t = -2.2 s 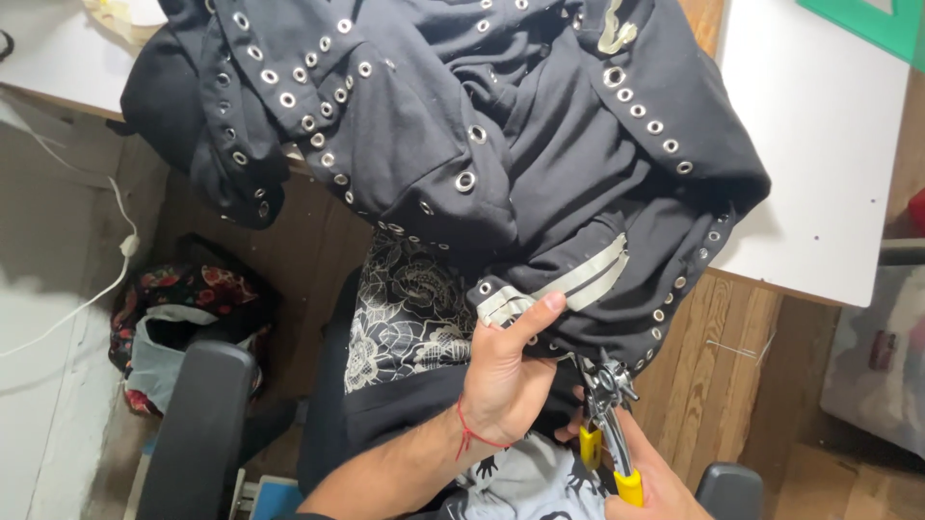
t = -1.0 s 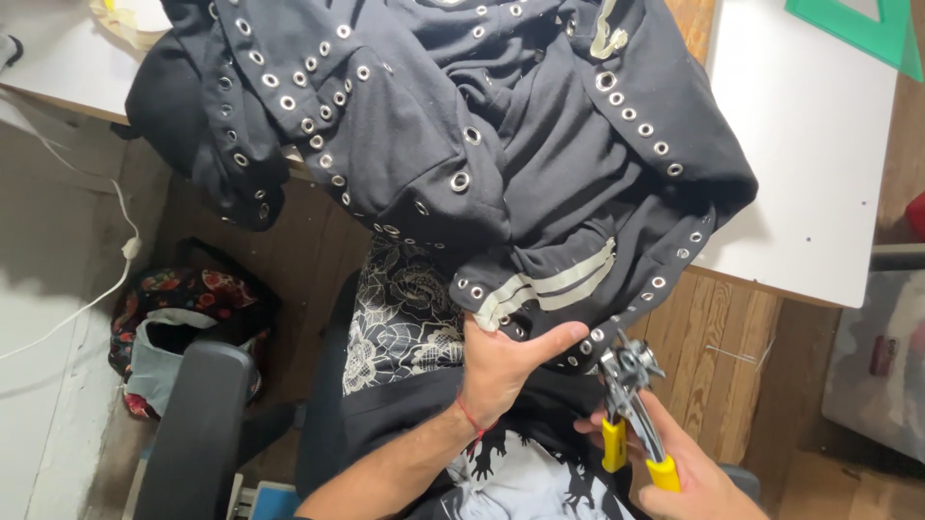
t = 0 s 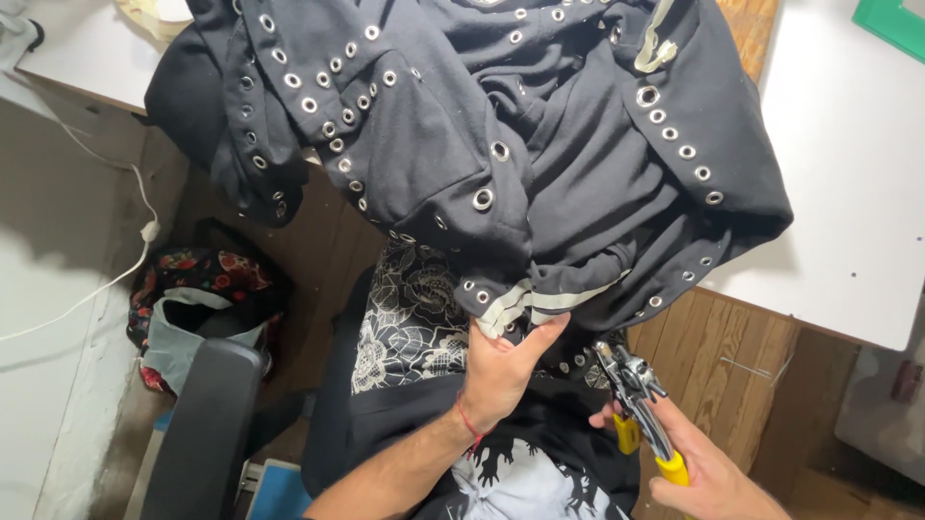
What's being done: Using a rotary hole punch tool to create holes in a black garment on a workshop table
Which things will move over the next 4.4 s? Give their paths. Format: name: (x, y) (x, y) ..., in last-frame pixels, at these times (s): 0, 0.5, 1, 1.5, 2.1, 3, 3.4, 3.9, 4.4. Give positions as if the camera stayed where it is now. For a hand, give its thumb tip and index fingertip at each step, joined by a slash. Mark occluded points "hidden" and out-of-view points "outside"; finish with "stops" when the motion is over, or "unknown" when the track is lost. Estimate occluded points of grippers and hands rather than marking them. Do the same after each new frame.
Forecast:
rotary hole punch with yellow handles: (642, 409) (654, 420) (652, 412) (652, 415) (646, 399) (643, 380) (635, 383) (636, 378) (630, 390)
left hand: (564, 315)/(559, 287) (569, 320)/(560, 288) (602, 347)/(566, 285) (619, 356)/(590, 291) (628, 396)/(600, 303) (593, 335)/(584, 293) (555, 310)/(544, 299) (601, 339)/(582, 299) (593, 337)/(575, 312)
right hand: (654, 480)/(626, 393) (671, 498)/(647, 404) (675, 487)/(652, 391) (661, 479)/(630, 381) (655, 467)/(638, 372) (659, 444)/(639, 358) (644, 445)/(623, 363) (647, 442)/(628, 357) (623, 437)/(600, 371)

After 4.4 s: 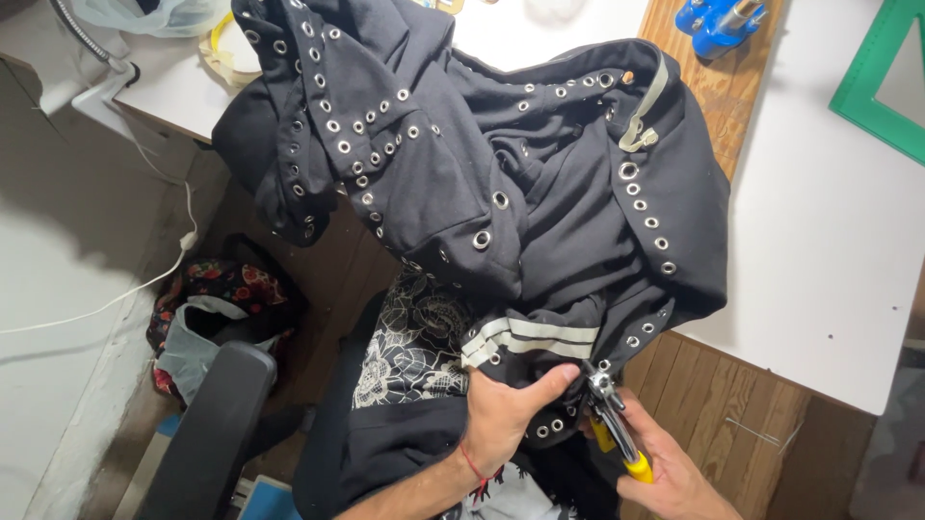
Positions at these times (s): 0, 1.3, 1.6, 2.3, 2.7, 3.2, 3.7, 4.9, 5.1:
black garment with metal eyelets: (488, 205) (484, 207) (484, 207) (483, 202) (483, 211) (510, 241) (527, 214) (571, 152) (569, 153)
rotary hole punch with yellow handles: (614, 425) (601, 423) (605, 424) (623, 461) (808, 492) outside outside outside (682, 418)
left hand: (575, 364)/(561, 339) (557, 361)/(544, 330) (565, 357)/(559, 357) (512, 319)/(511, 297) (542, 401)/(573, 379) outside (557, 383)/(532, 369) (665, 271)/(699, 238) (662, 255)/(678, 245)
right hand: (606, 471)/(587, 404) (600, 468)/(573, 401) (597, 472)/(587, 383) (629, 508)/(621, 434) outside/(780, 449) outside/(792, 474) outside (890, 510)/outside (687, 429)/(655, 376)

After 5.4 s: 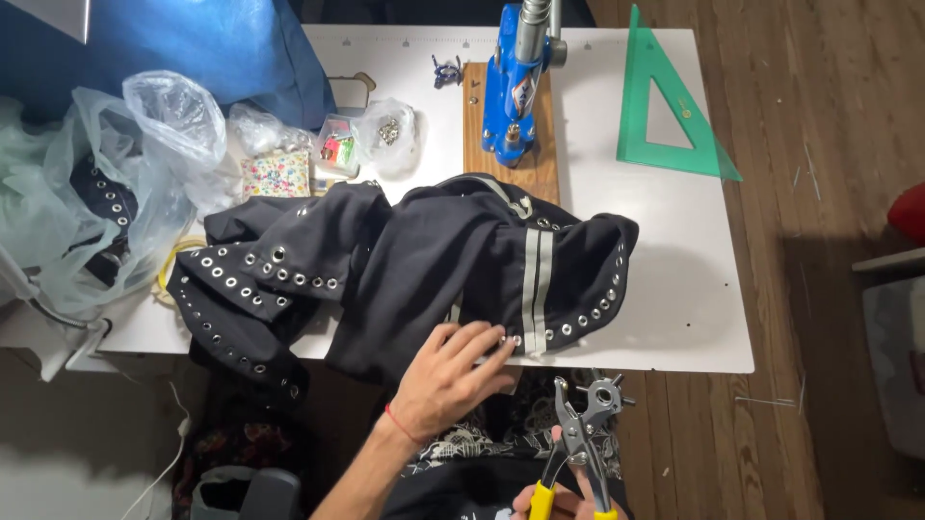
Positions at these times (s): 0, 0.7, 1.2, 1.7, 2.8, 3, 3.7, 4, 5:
rotary hole punch with yellow handles: (578, 451) (550, 434) (555, 430) (551, 423) (542, 409) (545, 412) (547, 417) (558, 439) (644, 352)
left hand: (515, 376)/(511, 343) (504, 359)/(507, 364) (499, 357)/(504, 359) (495, 361)/(502, 356) (488, 341)/(500, 330) (481, 346)/(505, 342) (485, 351)/(512, 342) (480, 334)/(503, 330) (528, 481)/(523, 468)
right hand: (561, 468)/(537, 462) outside/(544, 428) outside/(546, 427) (550, 511)/(543, 412) (536, 483)/(539, 393) (542, 483)/(545, 396) (545, 496)/(544, 401) (578, 517)/(551, 424) (618, 427)/(594, 341)

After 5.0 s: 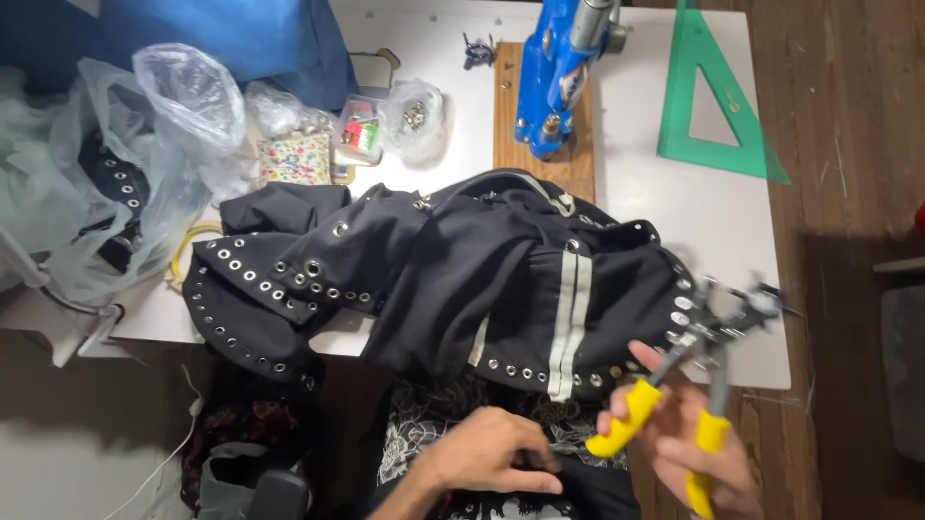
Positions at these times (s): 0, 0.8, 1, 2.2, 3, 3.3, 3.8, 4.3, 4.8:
black garment with metal eyelets: (441, 282) (438, 286) (440, 287) (440, 285) (435, 270) (445, 245) (434, 252) (423, 259) (419, 258)
rotary hole punch with yellow handles: (694, 368) (701, 416) (705, 411) (632, 440) (733, 428) (715, 286) (735, 224) (634, 386) (569, 425)
left hand: (558, 490)/(551, 474) (535, 355)/(525, 322) (531, 361)/(520, 331) (559, 380)/(537, 336) (495, 303)/(480, 288) (489, 253)/(487, 213) (446, 286)/(427, 277) (493, 354)/(490, 343) (502, 355)/(500, 340)
right hand: (663, 446)/(636, 352) (663, 487)/(644, 409) (670, 481)/(651, 403) (637, 495)/(599, 433) (719, 503)/(674, 396) (663, 364)/(663, 263) (694, 297)/(696, 204) (622, 469)/(606, 345) (560, 491)/(550, 430)

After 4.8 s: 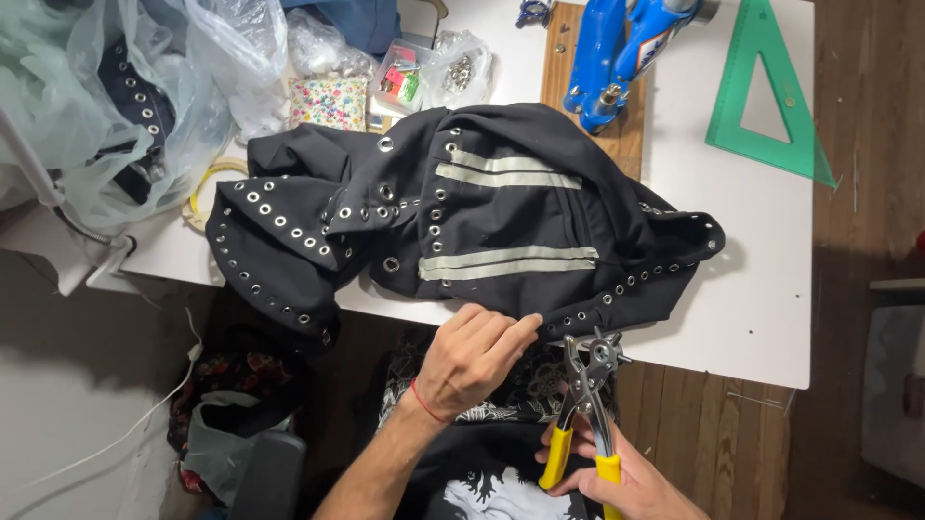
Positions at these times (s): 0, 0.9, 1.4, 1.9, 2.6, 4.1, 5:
rotary hole punch with yellow handles: (585, 407) (607, 366) (608, 290) (590, 379) (572, 395) (557, 377) (563, 380)
left hand: (536, 331)/(537, 317) (506, 297)/(515, 294) (496, 292)/(505, 287) (499, 328)/(515, 322) (493, 309)/(533, 299) (521, 327)/(524, 336) (517, 321)/(519, 333)
right hand: (575, 470)/(563, 411) (583, 433)/(545, 351) (587, 361)/(557, 285) (590, 464)/(551, 377) (570, 467)/(553, 399) (560, 455)/(548, 372) (560, 435)/(557, 362)

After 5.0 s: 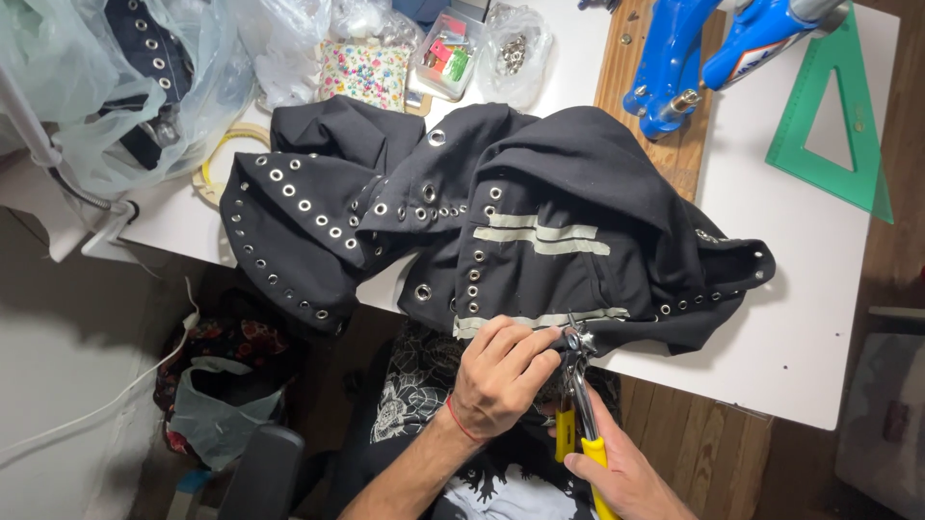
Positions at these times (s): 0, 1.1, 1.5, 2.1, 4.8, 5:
rotary hole punch with yellow handles: (578, 396) (581, 400) (578, 400) (577, 402) (550, 372) (558, 375)
left hand: (552, 344)/(551, 354) (527, 343)/(561, 331) (539, 342)/(558, 335) (537, 344)/(553, 336) (562, 466)/(551, 420) (559, 473)/(549, 442)
right hand: (571, 453)/(573, 375) (567, 450)/(568, 378) (559, 439)/(555, 390) (559, 441)/(553, 419) (532, 405)/(531, 394) (527, 404)/(536, 404)

